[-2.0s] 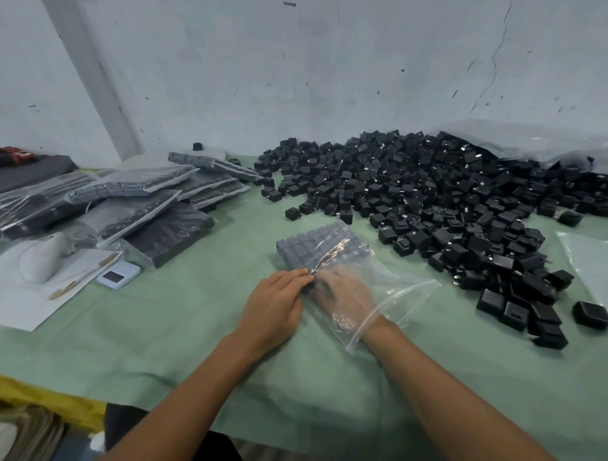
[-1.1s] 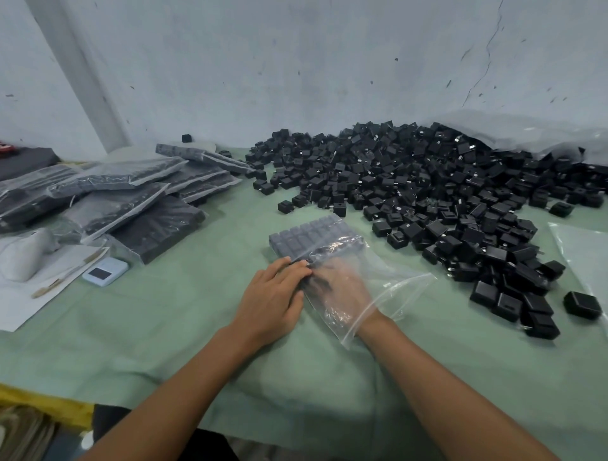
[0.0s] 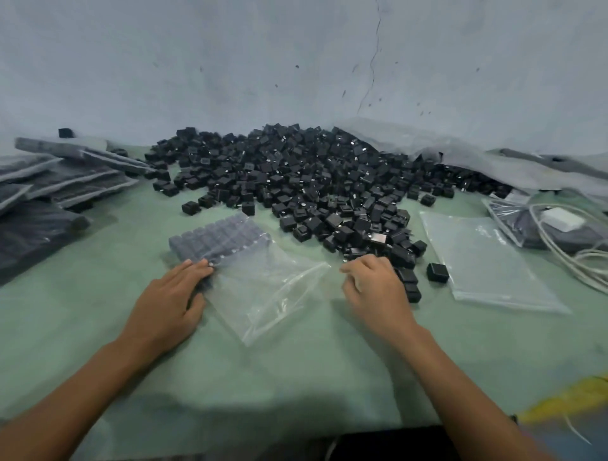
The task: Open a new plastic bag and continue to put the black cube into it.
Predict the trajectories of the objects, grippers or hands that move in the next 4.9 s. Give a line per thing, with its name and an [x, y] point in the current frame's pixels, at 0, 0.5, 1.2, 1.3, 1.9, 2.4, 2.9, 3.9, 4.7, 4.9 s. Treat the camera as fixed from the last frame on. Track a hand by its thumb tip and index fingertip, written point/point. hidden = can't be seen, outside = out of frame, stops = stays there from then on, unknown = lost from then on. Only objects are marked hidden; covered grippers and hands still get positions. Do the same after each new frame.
black cube charger: [359, 279] [353, 285] [230, 269] [226, 269] [220, 275] hidden hidden hidden hidden hidden
black cube charger: [384, 281] [384, 281] [384, 281] [384, 281] [384, 281] [384, 281] [384, 281] [385, 282] [272, 296] [244, 270]
left hand: [200, 295]/[209, 271] [200, 294]/[211, 269] [195, 299]/[201, 264] [196, 299]/[201, 264] [196, 297]/[207, 266] [202, 301]/[224, 274] [204, 297]/[218, 264] [209, 300]/[225, 268] [206, 301]/[228, 266] [205, 301]/[224, 263]
right hand: [344, 281]/[339, 274] [362, 277]/[350, 272] [236, 274]/[233, 262] [233, 273]/[235, 261] [225, 269]/[216, 276] [232, 273]/[221, 275] [232, 273]/[231, 263] [392, 280]/[381, 268] [283, 302]/[272, 294] [256, 277]/[247, 267]

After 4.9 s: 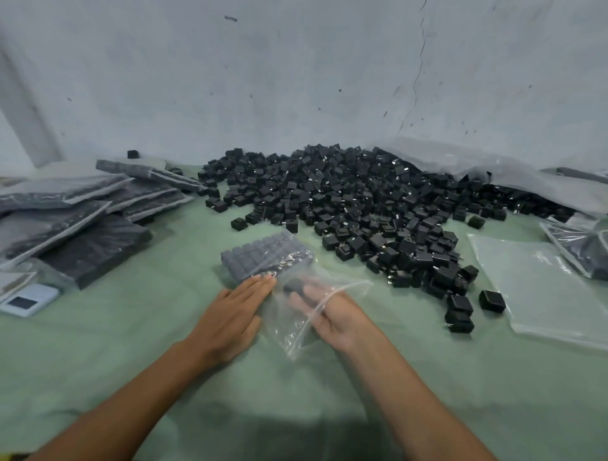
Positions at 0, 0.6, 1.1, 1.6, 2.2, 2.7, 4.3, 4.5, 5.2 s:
black cube charger: [294, 287] [283, 277] hidden hidden hidden hidden hidden hidden hidden
left hand: [255, 315]/[272, 278] [255, 314]/[273, 276] [257, 317]/[281, 283] [267, 294]/[279, 270] [268, 297]/[282, 275] [271, 298]/[281, 278] [268, 297]/[282, 274] [268, 298]/[281, 274] [271, 293]/[287, 284]
right hand: [303, 294]/[294, 284] [283, 287]/[278, 284] [286, 288]/[278, 272] [279, 273]/[278, 284] [366, 331]/[353, 325] [454, 336]/[452, 315] [300, 278]/[301, 268] [298, 280]/[300, 272] [283, 285]/[288, 281]

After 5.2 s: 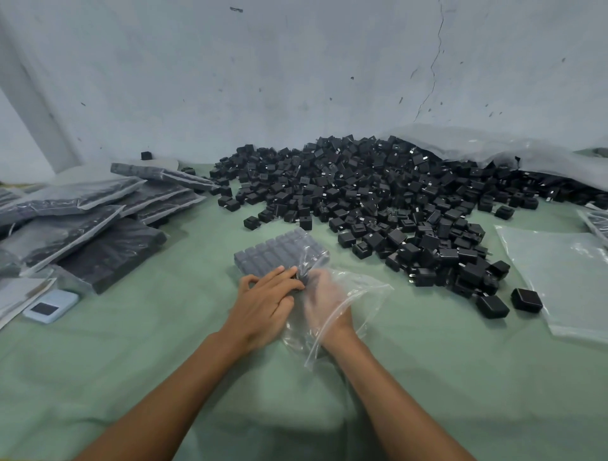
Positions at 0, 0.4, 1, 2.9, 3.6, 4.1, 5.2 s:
clear zip bag of black cubes: [304, 287] [302, 287] [307, 288] [305, 285] [305, 288] [304, 287] [285, 286]
black cube charger: [424, 277] [424, 277] hidden [314, 272] hidden hidden hidden
left hand: [287, 295]/[303, 285] [294, 283]/[302, 267] [297, 283]/[304, 269] [294, 285]/[303, 268] [303, 291]/[313, 277] [307, 271]/[316, 257] [294, 276]/[302, 265]
right hand: [299, 286]/[304, 282] [306, 287]/[310, 279] [424, 294]/[408, 285] [321, 278]/[323, 263] [318, 267]/[311, 275] [318, 276]/[331, 262] [478, 302]/[475, 291]

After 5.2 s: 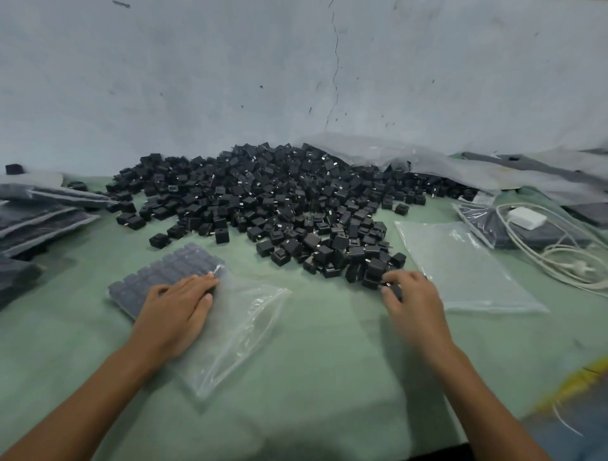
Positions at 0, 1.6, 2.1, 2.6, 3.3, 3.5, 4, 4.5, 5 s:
black cube charger: [392, 291] hidden hidden [212, 278] hidden hidden hidden hidden hidden
black cube charger: hidden hidden hidden hidden hidden hidden hidden [312, 245] [297, 332]
left hand: [207, 295]/[217, 281] [204, 291]/[217, 285] [211, 295]/[220, 271] [203, 284]/[204, 260] [201, 287]/[215, 269] stops
right hand: [381, 293]/[378, 283] [216, 276]/[186, 288] [228, 262]/[214, 274] [223, 285]/[219, 276] [208, 279]/[192, 285] [235, 343]/[228, 352] [329, 258]/[316, 245] [318, 255]/[311, 234] [292, 328]/[283, 318]

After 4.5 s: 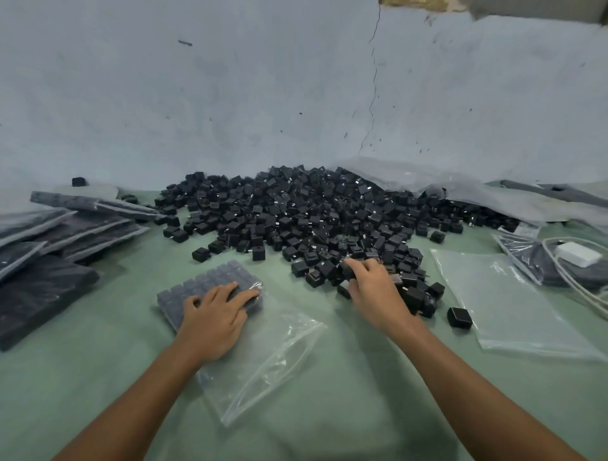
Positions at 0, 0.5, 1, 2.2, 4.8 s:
black cube charger: [349, 269] [336, 358] [277, 329] hidden hidden
left hand: [241, 303]/[254, 284] [241, 303]/[254, 284] [242, 301]/[254, 283] [243, 303]/[255, 285] [309, 323]/[313, 332]
right hand: [355, 280]/[348, 258] [331, 353]/[322, 342] [276, 343]/[269, 331] [257, 327]/[256, 305] unknown

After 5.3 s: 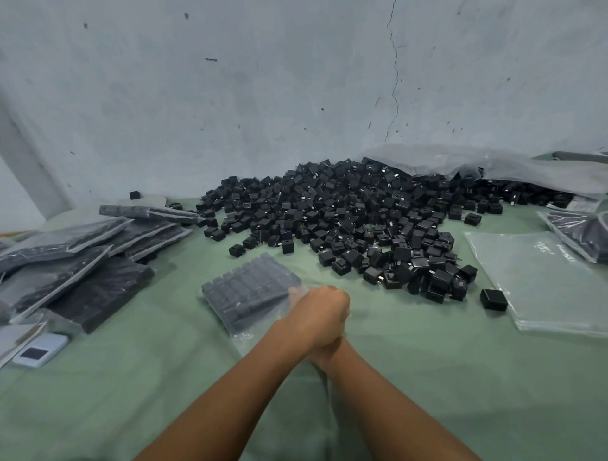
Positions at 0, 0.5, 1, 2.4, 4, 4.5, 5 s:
clear zip bag of black cubes: [269, 308] [272, 311] [284, 302] [291, 298] [281, 299] stops
black cube charger: hidden hidden hidden [370, 318] hidden hidden [257, 320]
left hand: [337, 305]/[339, 310] [263, 287]/[264, 280] [259, 284]/[253, 274] [302, 353]/[280, 335] [295, 340]/[290, 345] [294, 343]/[290, 348] [244, 332]/[251, 313]

